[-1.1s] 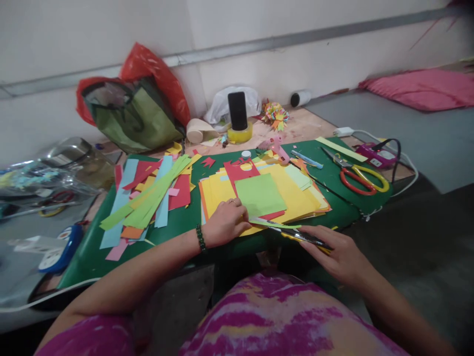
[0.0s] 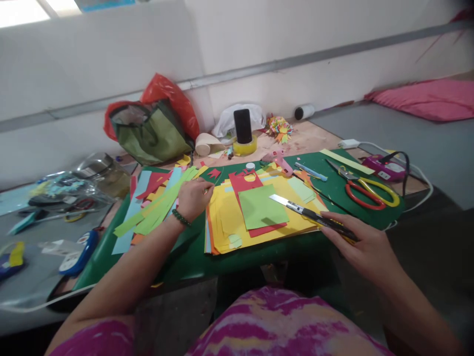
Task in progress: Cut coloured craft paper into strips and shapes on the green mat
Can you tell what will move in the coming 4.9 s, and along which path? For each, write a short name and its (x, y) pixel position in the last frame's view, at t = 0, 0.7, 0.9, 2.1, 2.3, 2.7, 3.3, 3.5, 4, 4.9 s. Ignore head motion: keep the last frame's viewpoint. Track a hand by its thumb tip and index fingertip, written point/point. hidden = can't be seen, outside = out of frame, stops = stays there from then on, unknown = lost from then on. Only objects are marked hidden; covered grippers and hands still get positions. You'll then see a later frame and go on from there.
yellow and black utility knife: (310, 214) (305, 193) (313, 196) stops
light green paper square: (263, 207) (263, 206) (262, 205) (258, 204) (258, 204) (258, 204) (257, 204) (257, 202) (260, 227) (256, 204)
thin green paper strip: (248, 209) (218, 188) stops
left hand: (214, 187)/(215, 192) (256, 224)/(252, 229) (253, 225)/(250, 231) (249, 226)/(247, 231) (250, 225)/(246, 232) (248, 225)/(244, 233) (252, 223)/(250, 229) (259, 227)/(256, 217) (235, 218)/(238, 230) (239, 225)/(246, 220)
right hand: (323, 227)/(318, 216) (313, 200)/(312, 192) (286, 215)/(280, 211) (278, 220)/(280, 225) (278, 220)/(281, 225) (278, 221)/(280, 225) (278, 219)/(281, 225) (277, 216)/(280, 222) (285, 224)/(272, 223) (270, 215)/(270, 222)

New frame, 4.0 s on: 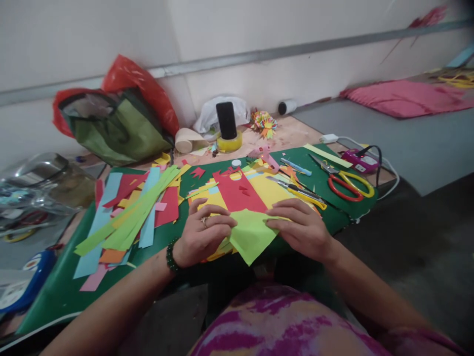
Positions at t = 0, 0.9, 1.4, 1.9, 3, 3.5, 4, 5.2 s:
light green paper square: (250, 234) (244, 207) stops
left hand: (223, 223)/(226, 235) (227, 228)/(234, 222) (238, 232)/(233, 233) (234, 234)/(232, 234) (235, 229)/(235, 233) (234, 230)/(232, 237) (233, 230)/(230, 238) (240, 232)/(251, 225)
right hand: (275, 225)/(262, 225) (259, 216)/(260, 222) (263, 223)/(259, 219) (268, 220)/(264, 221) (263, 222)/(266, 225) (262, 221)/(265, 224) (263, 222)/(266, 224) (275, 217)/(264, 221)

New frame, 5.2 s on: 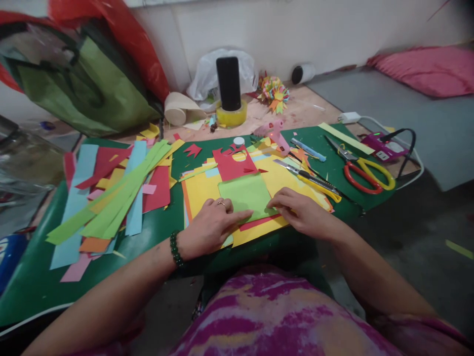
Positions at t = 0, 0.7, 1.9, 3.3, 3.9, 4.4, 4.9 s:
left hand: (240, 222)/(252, 215) (237, 226)/(258, 219) (242, 225)/(256, 219) (229, 242)/(239, 231) unknown
right hand: (281, 208)/(268, 211) (268, 210)/(275, 216) (271, 220)/(261, 219) (271, 227)/(260, 225) (268, 216)/(267, 217) (276, 221)/(264, 218) (302, 215)/(285, 210)

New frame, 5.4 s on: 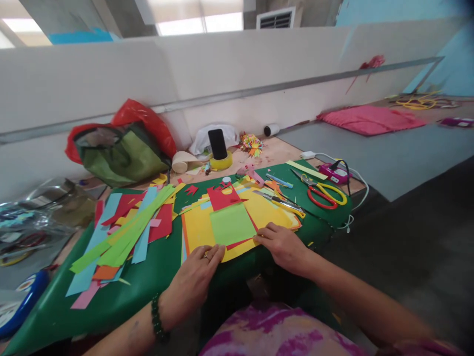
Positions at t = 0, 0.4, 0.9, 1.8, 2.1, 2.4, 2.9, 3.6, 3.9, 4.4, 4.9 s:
yellow and black utility knife: (281, 202) (281, 202) (292, 211) (282, 243) (281, 244) (283, 245) (282, 247) (278, 251) (278, 250) (272, 251) (264, 254)
left hand: (202, 272)/(225, 250) (236, 242)/(235, 238) (240, 241)/(239, 243) (251, 267)/(255, 236) (256, 287)/(254, 240) (255, 288)/(254, 240) unknown
right hand: (265, 242)/(253, 242) (285, 207)/(286, 203) (296, 218)/(296, 211) (293, 253)/(285, 240) (296, 256)/(288, 243) (300, 257)/(289, 244) (301, 259)/(290, 245) (294, 261)/(283, 248) (293, 261)/(283, 247) (288, 261)/(277, 247) (280, 264)/(270, 249)

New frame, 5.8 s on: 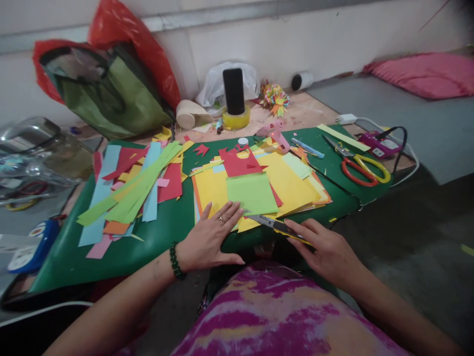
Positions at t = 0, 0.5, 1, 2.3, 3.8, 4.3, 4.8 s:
yellow and black utility knife: (279, 226) (273, 228) (269, 229) (281, 234) (299, 169) stops
light green paper square: hidden hidden (252, 198) (249, 198) (249, 198) (247, 196) (244, 191)
thin green paper strip: hidden hidden hidden (253, 228) (212, 168) (205, 171) (205, 171)
right hand: (292, 237)/(280, 221) (285, 237)/(276, 222) (281, 238)/(273, 223) (294, 242)/(282, 228) (301, 207)/(291, 204) (258, 213)/(255, 207) (259, 204)/(260, 209)

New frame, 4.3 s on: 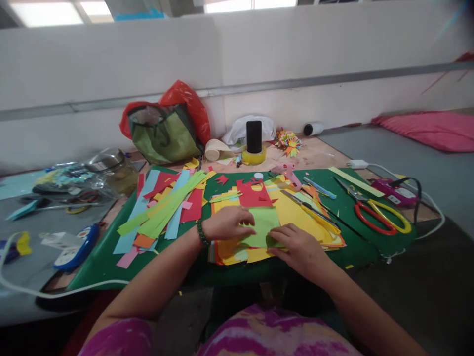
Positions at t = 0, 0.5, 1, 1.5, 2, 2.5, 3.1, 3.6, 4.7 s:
light green paper square: (261, 226) (258, 221) (257, 220) (261, 215) (260, 215) (261, 215) (261, 216) (261, 214) (263, 213)
left hand: (256, 232)/(253, 228) (255, 244)/(253, 243) (252, 235)/(252, 237) (253, 230)/(249, 237) (254, 232)/(256, 235) (253, 233)/(255, 236) (253, 233)/(254, 237) (247, 231)/(246, 235) (252, 228)/(251, 233)
right hand: (271, 245)/(268, 239) (272, 236)/(273, 242) (268, 233)/(268, 237) (270, 231)/(268, 236) (270, 231)/(268, 235) (270, 232)/(270, 236) (271, 233)/(271, 237) (272, 232)/(272, 237) (277, 228)/(277, 233)

